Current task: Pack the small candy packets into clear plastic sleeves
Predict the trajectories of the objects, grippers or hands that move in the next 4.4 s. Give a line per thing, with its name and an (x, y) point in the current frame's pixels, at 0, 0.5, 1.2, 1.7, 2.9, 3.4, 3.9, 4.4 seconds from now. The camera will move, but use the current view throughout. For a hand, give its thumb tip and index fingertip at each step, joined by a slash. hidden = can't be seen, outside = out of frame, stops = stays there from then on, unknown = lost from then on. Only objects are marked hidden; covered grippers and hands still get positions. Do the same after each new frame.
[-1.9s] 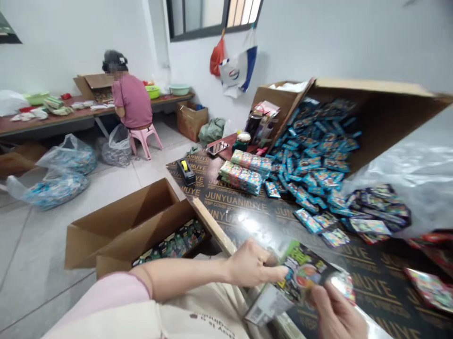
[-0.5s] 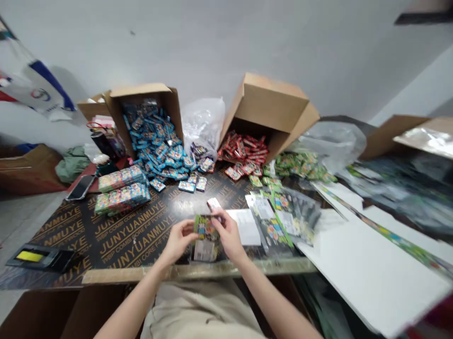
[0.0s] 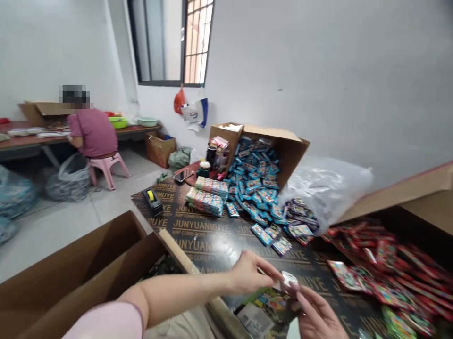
clear plastic sleeve with green print: (268, 306) (265, 310) (241, 261) (219, 267) (217, 260) (208, 254) (208, 254) (219, 261)
blue candy packet: (262, 234) (262, 234) (262, 234) (249, 235) (258, 300) (250, 293) (253, 294) (260, 286)
left hand: (279, 286)/(284, 279) (280, 297)/(281, 294) (232, 237)/(228, 232) (210, 245)/(207, 238) (224, 283)/(240, 259) unknown
right hand: (294, 292)/(294, 285) (291, 303)/(293, 302) (259, 285)/(261, 267) (253, 243)/(252, 233) (247, 308)/(269, 280) (261, 313)/(264, 281) (246, 293)/(267, 277) (255, 297)/(271, 269)

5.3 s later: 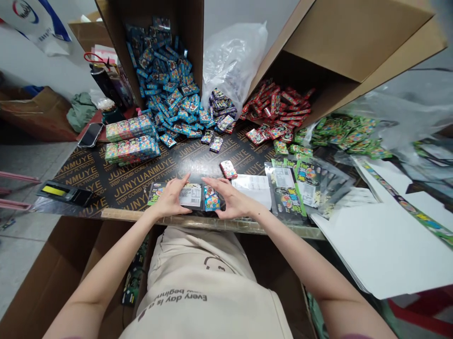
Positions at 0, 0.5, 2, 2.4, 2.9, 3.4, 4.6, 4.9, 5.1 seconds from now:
purple candy packet: (216, 144) (216, 144) (202, 190) (211, 188) (213, 191) (214, 192) hidden hidden hidden
red candy packet: (228, 169) (228, 169) (228, 169) (228, 169) (228, 169) (228, 169) (221, 166) (203, 190) (206, 193)
left hand: (190, 210)/(190, 172) (192, 210)/(192, 172) (204, 185)/(200, 189) (188, 206)/(189, 177) (188, 204)/(185, 169) (190, 206)/(185, 166) (201, 193)/(195, 175) (211, 185)/(210, 188) (210, 189)/(206, 188)
right hand: (216, 210)/(202, 180) (218, 210)/(201, 180) (203, 203)/(205, 170) (209, 199)/(212, 174) (211, 203)/(212, 175) (215, 203)/(210, 176) (220, 179)/(218, 153) (206, 207)/(213, 167) (211, 204)/(208, 175)

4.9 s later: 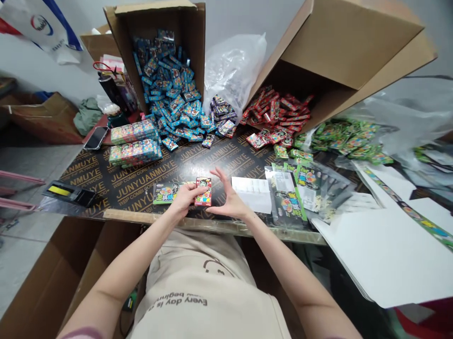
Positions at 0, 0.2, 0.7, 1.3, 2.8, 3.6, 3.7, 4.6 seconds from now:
clear plastic sleeve with green print: (176, 194) (176, 195) (181, 193) (183, 194) (186, 193) (209, 196) (210, 195) (215, 199)
green candy packet: (281, 152) (281, 152) (281, 152) (281, 152) (209, 192) hidden hidden hidden
left hand: (211, 188)/(210, 190) (210, 192)/(206, 191) (188, 206)/(186, 172) (196, 201)/(193, 179) (190, 205)/(189, 172) (204, 171)/(205, 168) (206, 172)/(205, 168) (213, 182)/(213, 185)
right hand: (205, 209)/(212, 169) (210, 206)/(208, 177) (210, 204)/(209, 178) (254, 160)/(265, 148) (208, 205)/(207, 175) (221, 168)/(226, 157) (220, 171)/(222, 162) (228, 181)/(224, 181)

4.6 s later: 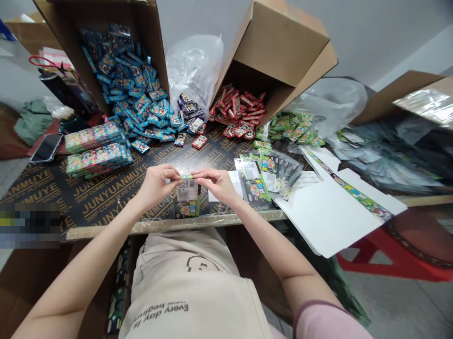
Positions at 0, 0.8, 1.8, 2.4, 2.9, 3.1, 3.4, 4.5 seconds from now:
clear plastic sleeve with green print: (188, 196) (186, 195) (182, 196) (180, 199) (170, 191) (164, 195) (154, 199) (170, 194)
white sticker sheet: (228, 186) (222, 191) (219, 187) (221, 189) (221, 189) (221, 189) (221, 194) (215, 195)
left hand: (183, 179)/(184, 183) (183, 179)/(187, 182) (182, 178)/(185, 181) (186, 182)/(186, 181) (159, 176)/(161, 171) (169, 196)/(174, 182) (177, 208)/(180, 195) (174, 181)/(179, 179)
right hand: (198, 177)/(194, 177) (209, 176)/(210, 178) (211, 175)/(209, 177) (180, 178)/(188, 178) (211, 170)/(213, 158) (218, 179)/(215, 170) (212, 180)/(208, 179) (182, 176)/(184, 171)

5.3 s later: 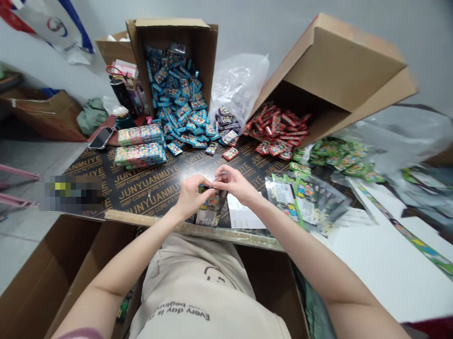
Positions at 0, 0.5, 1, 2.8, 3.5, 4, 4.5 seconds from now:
clear plastic sleeve with green print: (209, 204) (155, 156) (141, 151) stops
clear plastic sleeve with green print: (283, 200) (283, 200) (283, 200) hidden (235, 199) (203, 188) (213, 177)
white sticker sheet: (246, 212) (249, 207) (251, 204) (252, 211) stops
left hand: (215, 192)/(209, 187) (160, 165)/(164, 151) (167, 164)/(155, 144) (226, 213)/(229, 182) (219, 209)/(214, 177) (200, 167)/(207, 169) (208, 160)/(210, 175)
right hand: (210, 185)/(216, 180) (244, 198)/(244, 191) (232, 214)/(230, 206) unknown

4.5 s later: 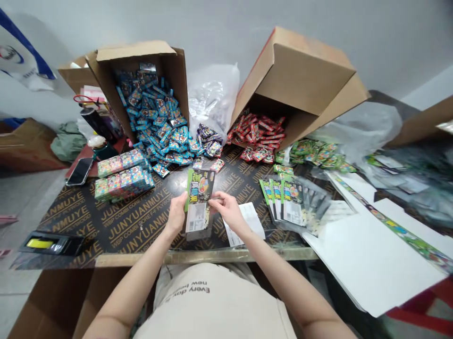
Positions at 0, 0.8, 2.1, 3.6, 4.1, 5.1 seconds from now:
clear plastic sleeve with green print: (200, 202) (203, 211) (200, 212) (209, 232) (208, 231) (212, 233)
left hand: (190, 192)/(195, 204) (191, 201)/(209, 202) (198, 208)/(190, 218) (203, 221)/(202, 219) (204, 223)/(203, 219) (207, 222)/(207, 224)
right hand: (207, 201)/(209, 197) (209, 196)/(211, 191) (202, 201)/(201, 195) (213, 216)/(210, 212) (213, 216)/(212, 216) (219, 220)/(215, 220)

